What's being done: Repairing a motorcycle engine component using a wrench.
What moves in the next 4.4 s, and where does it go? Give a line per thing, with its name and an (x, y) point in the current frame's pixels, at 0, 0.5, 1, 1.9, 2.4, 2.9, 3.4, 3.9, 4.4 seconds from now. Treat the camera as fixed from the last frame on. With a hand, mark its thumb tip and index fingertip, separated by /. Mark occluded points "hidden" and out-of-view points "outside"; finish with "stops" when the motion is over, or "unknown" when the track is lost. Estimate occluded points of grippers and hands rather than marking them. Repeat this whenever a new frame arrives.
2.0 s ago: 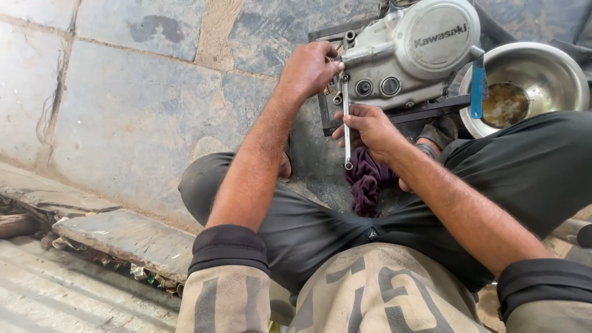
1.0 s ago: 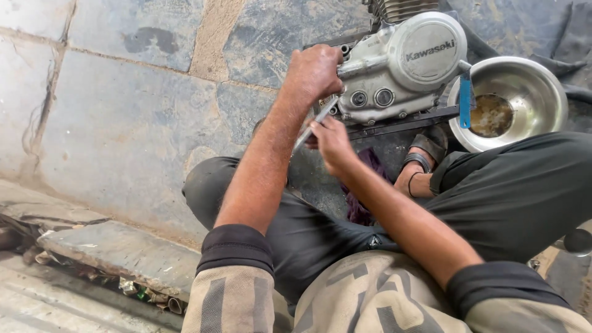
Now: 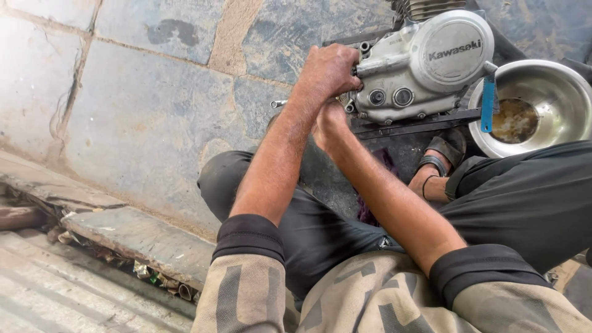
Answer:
silver ring wrench: (312, 100) (373, 128) (312, 91) (375, 125) (326, 104) (377, 123) (314, 106) (375, 123) (320, 103)
right hand: (317, 107)/(315, 99) (369, 121)/(361, 121) (317, 110)/(313, 108) (370, 120)/(370, 121) (317, 108)/(317, 105) (372, 117)/(369, 117) (317, 86)/(304, 95) (370, 122)/(368, 121) (316, 98)/(310, 99)

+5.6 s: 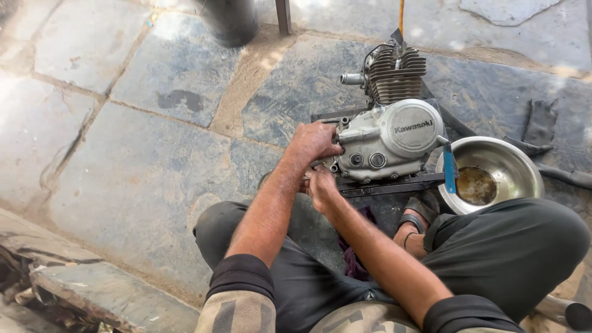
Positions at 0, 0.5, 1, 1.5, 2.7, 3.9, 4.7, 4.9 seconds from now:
silver ring wrench: (311, 166) (364, 181) (317, 171) (361, 186) (341, 188) (358, 187) (341, 186) (357, 188)
right hand: (307, 168)/(306, 165) (359, 175)/(356, 172) (309, 170)/(304, 169) (355, 177)/(349, 178) (341, 182)/(334, 182) (354, 177)/(350, 178) (339, 182)/(333, 181) (353, 178)/(350, 178)

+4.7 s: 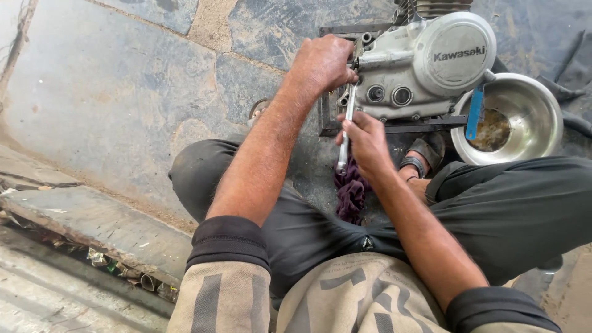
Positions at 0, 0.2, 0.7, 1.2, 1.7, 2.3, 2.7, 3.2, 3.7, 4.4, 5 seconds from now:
silver ring wrench: (348, 126) (368, 129) (309, 87) (368, 123) (333, 121) (313, 106) (351, 124) (307, 92) (353, 120) (348, 121) (316, 102)
right hand: (346, 121)/(338, 119) (364, 118)/(360, 116) (308, 87)/(306, 82) (366, 117)/(364, 114) (331, 118)/(322, 115) (310, 100)/(308, 95) (349, 116)/(343, 113) (311, 92)/(313, 87) (350, 113)/(346, 113) (344, 115)/(337, 113) (315, 91)/(309, 92)

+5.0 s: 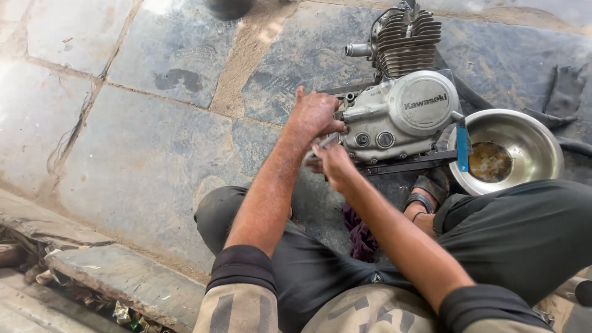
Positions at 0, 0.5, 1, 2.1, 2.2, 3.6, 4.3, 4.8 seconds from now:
silver ring wrench: (319, 151) (337, 168) (353, 172) (320, 145) (321, 143) (326, 154) (334, 170) (350, 170)
right hand: (318, 142)/(313, 143) (333, 157)/(333, 152) (345, 158)/(343, 155) (317, 147)/(312, 147) (317, 144)/(312, 143) (321, 153)/(319, 153) (333, 162)/(329, 164) (344, 159)/(344, 155)

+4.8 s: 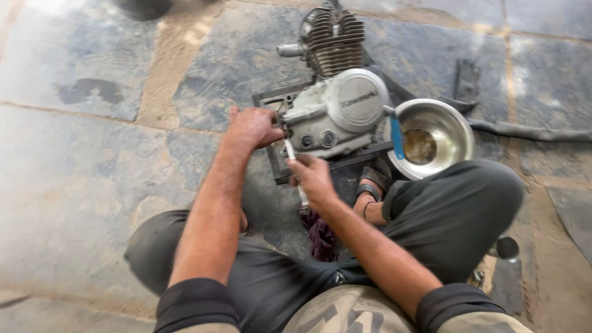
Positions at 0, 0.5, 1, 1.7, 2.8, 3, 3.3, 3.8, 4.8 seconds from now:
silver ring wrench: (296, 173) (292, 169) (290, 175) (295, 170) (301, 169) (298, 171) (296, 171) (294, 171) (251, 142)
left hand: (283, 133)/(273, 122) (277, 122)/(276, 118) (287, 132)/(281, 114) stops
right hand: (289, 162)/(288, 159) (290, 156)/(285, 159) (290, 172)/(285, 165) (294, 165)/(288, 159) (298, 164)/(291, 164) (295, 163)/(289, 164) (267, 154)/(262, 155) (292, 165)/(286, 165) (263, 150)/(256, 150)

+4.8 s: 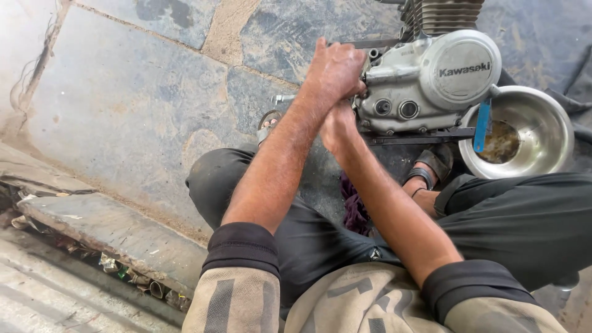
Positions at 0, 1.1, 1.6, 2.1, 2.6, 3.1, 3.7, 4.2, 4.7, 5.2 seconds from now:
silver ring wrench: (316, 97) (350, 133) (310, 101) (361, 140) (357, 138) (352, 137) stops
left hand: (361, 91)/(353, 68) (351, 83)/(350, 66) (356, 93)/(346, 73) (373, 93)/(355, 74) (371, 95)/(349, 80) (371, 95)/(353, 73) (371, 95)/(353, 73) (371, 96)/(352, 75) (362, 87)/(347, 57) (361, 95)/(350, 72)
right hand: (329, 108)/(320, 107) (350, 121)/(341, 119) (321, 91)/(306, 96) (357, 128)/(353, 123) (353, 128)/(351, 121) (350, 129)/(346, 120) (351, 133)/(347, 119) (350, 134)/(346, 119) (350, 132)/(345, 118) (351, 126)/(345, 119)

